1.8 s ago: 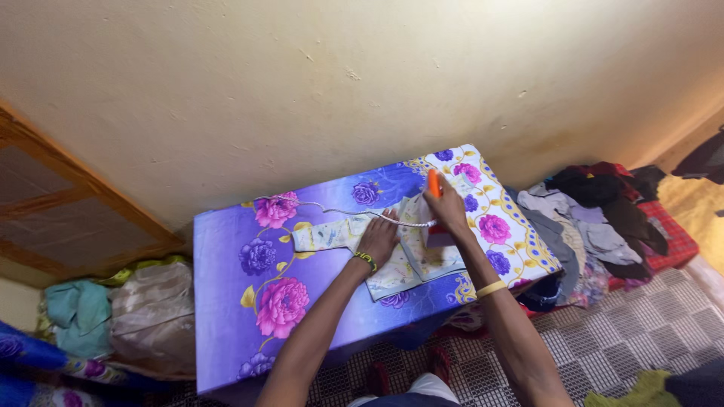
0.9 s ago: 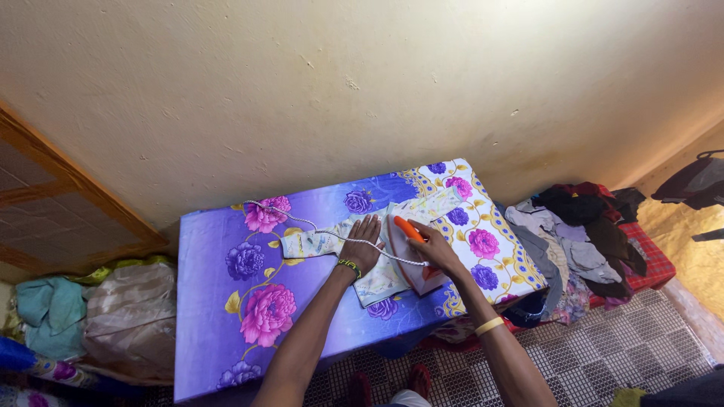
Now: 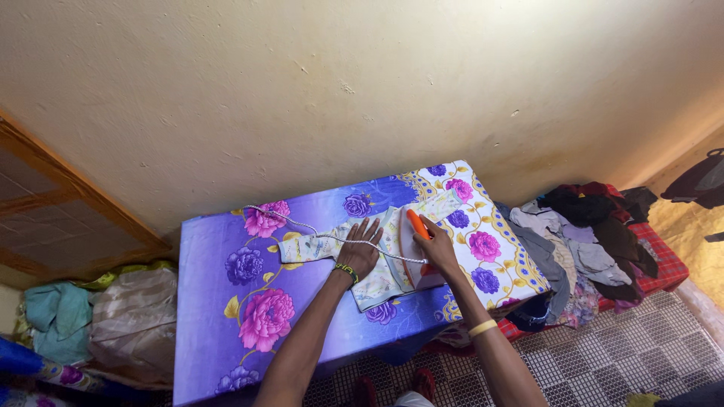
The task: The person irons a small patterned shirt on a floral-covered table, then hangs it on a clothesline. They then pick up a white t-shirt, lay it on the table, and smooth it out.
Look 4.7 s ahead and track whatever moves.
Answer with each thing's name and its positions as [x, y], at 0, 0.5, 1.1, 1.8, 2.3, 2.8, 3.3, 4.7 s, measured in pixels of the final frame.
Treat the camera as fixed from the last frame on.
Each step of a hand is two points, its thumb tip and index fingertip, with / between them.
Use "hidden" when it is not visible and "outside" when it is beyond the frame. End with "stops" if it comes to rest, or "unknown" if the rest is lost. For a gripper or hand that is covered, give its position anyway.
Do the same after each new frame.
orange and white iron: [419, 246] [432, 231] [441, 224] [434, 219] [445, 215] [439, 216] [432, 240] [413, 227]
left hand: [375, 251]/[380, 229] [381, 237]/[380, 227] [394, 234]/[391, 212] [394, 233]/[394, 216] [395, 231]/[393, 213] [390, 232]/[391, 213] [388, 230]/[390, 211] [377, 228]/[371, 212]
right hand: [416, 238]/[422, 217] [429, 214]/[441, 197] [441, 209]/[445, 197] [434, 204]/[445, 188] [447, 197]/[455, 190] [433, 202]/[437, 185] [428, 224]/[438, 205] [405, 215]/[401, 199]

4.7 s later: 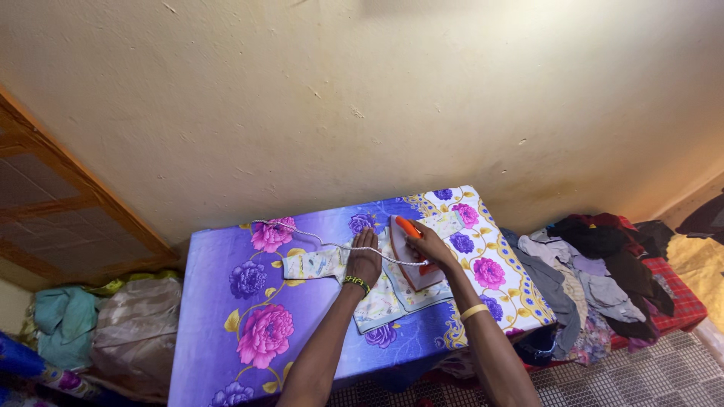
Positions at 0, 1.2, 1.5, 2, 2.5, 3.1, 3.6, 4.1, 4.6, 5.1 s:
orange and white iron: [414, 251] [368, 269] [363, 272] [417, 271] [427, 274] [405, 216] [309, 190] [221, 225] [220, 236] [213, 237]
left hand: [378, 250]/[373, 234] [322, 260]/[315, 254] [317, 259]/[311, 255] [349, 249]/[354, 228] [390, 262]/[388, 243] [314, 242]/[323, 247] [313, 207]/[297, 212] [211, 229]/[203, 223] [207, 243]/[190, 232] [290, 264]/[298, 259]
right hand: [406, 239]/[402, 222] [360, 260]/[362, 238] [354, 264]/[350, 243] [408, 256]/[416, 237] [429, 258]/[439, 243] [398, 222]/[403, 207] [305, 228]/[303, 210] [332, 255]/[321, 249] [413, 239]/[407, 233] [387, 262]/[384, 245]

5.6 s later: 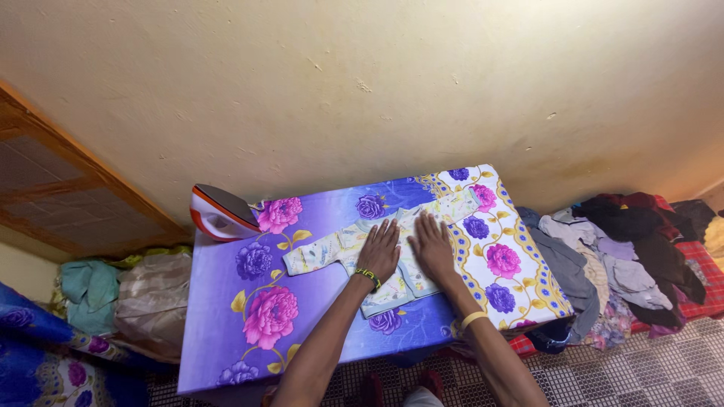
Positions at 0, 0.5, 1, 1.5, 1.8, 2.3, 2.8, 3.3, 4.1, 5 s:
left hand: [398, 249]/[396, 228] [401, 248]/[398, 226] [406, 251]/[401, 228] [406, 245]/[380, 232] [340, 263]/[312, 260] [325, 255]/[295, 254] [339, 254]/[321, 235] [364, 256]/[352, 237] [358, 269]/[345, 249] [404, 262]/[404, 241]
right hand: [411, 239]/[420, 218] [411, 233]/[417, 211] [427, 249]/[431, 226] [424, 255]/[422, 232] [415, 261]/[417, 239] [375, 278]/[375, 254] [383, 264]/[382, 242] [384, 266]/[381, 243] [405, 256]/[409, 236] [436, 230]/[440, 209]

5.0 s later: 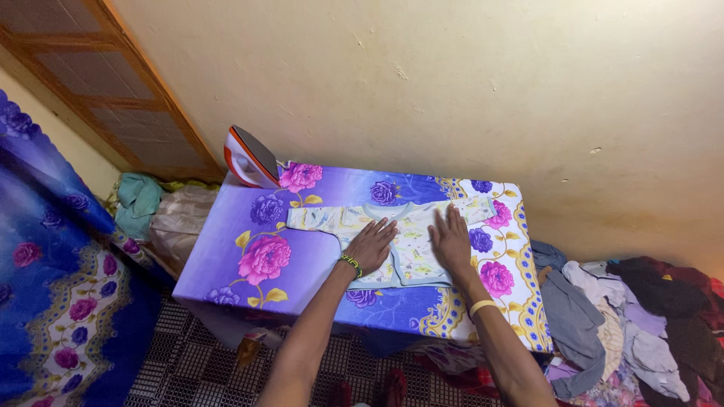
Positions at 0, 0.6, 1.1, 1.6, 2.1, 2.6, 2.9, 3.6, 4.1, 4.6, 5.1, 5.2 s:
small patterned shirt: [402, 244] [402, 244] [402, 244] [402, 244] [402, 244] [397, 246] [397, 247] [416, 248] [450, 257] [462, 251] [407, 247] [400, 246]
left hand: [387, 248]/[394, 229] [403, 246]/[403, 223] [410, 239]/[407, 218] [396, 233]/[384, 210] [337, 246]/[326, 226] [300, 245]/[302, 234] [336, 232]/[334, 225] [379, 220]/[399, 204] [425, 224]/[438, 218] [425, 202]/[420, 195] [365, 241]/[380, 228] [356, 235]/[372, 221]
right hand: [429, 228]/[440, 210] [451, 228]/[465, 210] [453, 222]/[465, 202] [410, 239]/[414, 220] [423, 248]/[424, 228] [402, 264]/[404, 253] [344, 255]/[356, 224] [428, 215]/[430, 213] [497, 234]/[494, 229] [556, 225]/[551, 220] [531, 212]/[516, 208] [526, 205]/[511, 201]

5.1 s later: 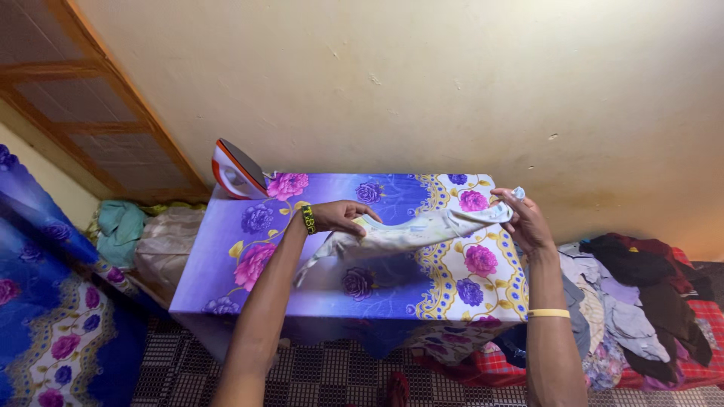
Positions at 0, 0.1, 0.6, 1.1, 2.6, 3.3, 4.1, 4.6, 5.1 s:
small patterned shirt: [402, 236] [395, 237] [391, 241] [390, 246] [372, 246] stops
left hand: [362, 232]/[376, 221] [353, 227]/[367, 214] [345, 235]/[333, 227] [317, 251]/[305, 249] [384, 233]/[373, 212] [367, 228]/[354, 208] [326, 222]/[311, 206] [316, 231]/[309, 215] [346, 235]/[332, 216]
right hand: [509, 194]/[496, 193] [505, 189]/[491, 187] [461, 223]/[463, 221] [424, 253]/[430, 236] [414, 221]/[423, 203] [436, 198]/[447, 181] [383, 225]/[389, 207] [404, 221]/[416, 205] [410, 235]/[420, 217]

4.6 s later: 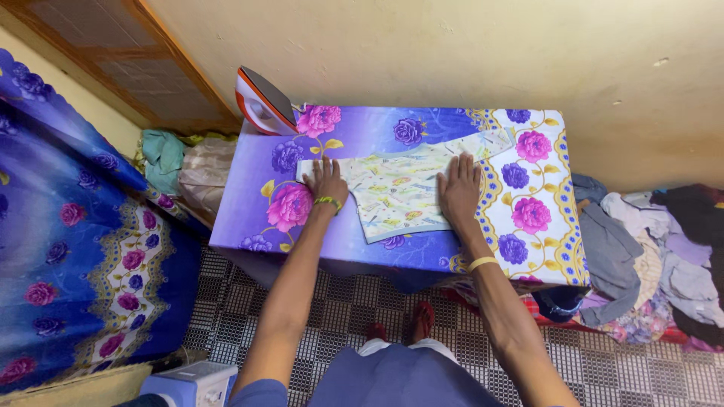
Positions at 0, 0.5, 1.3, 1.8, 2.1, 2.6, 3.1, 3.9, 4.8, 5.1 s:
left hand: [341, 182]/[334, 163] [372, 188]/[358, 166] [371, 189]/[360, 168] [342, 200]/[327, 182] [387, 234]/[381, 208] [322, 217]/[306, 196] [349, 205]/[331, 186] [382, 189]/[358, 171] [358, 175]/[343, 154] [341, 168]/[322, 154]
right hand: [438, 176]/[453, 158] [443, 191]/[457, 172] [400, 193]/[408, 174] [443, 209]/[459, 192] [392, 231]/[403, 208] [424, 233]/[442, 213] [421, 238]/[437, 217] [429, 195]/[449, 177] [444, 166]/[455, 143] [468, 149]/[484, 130]

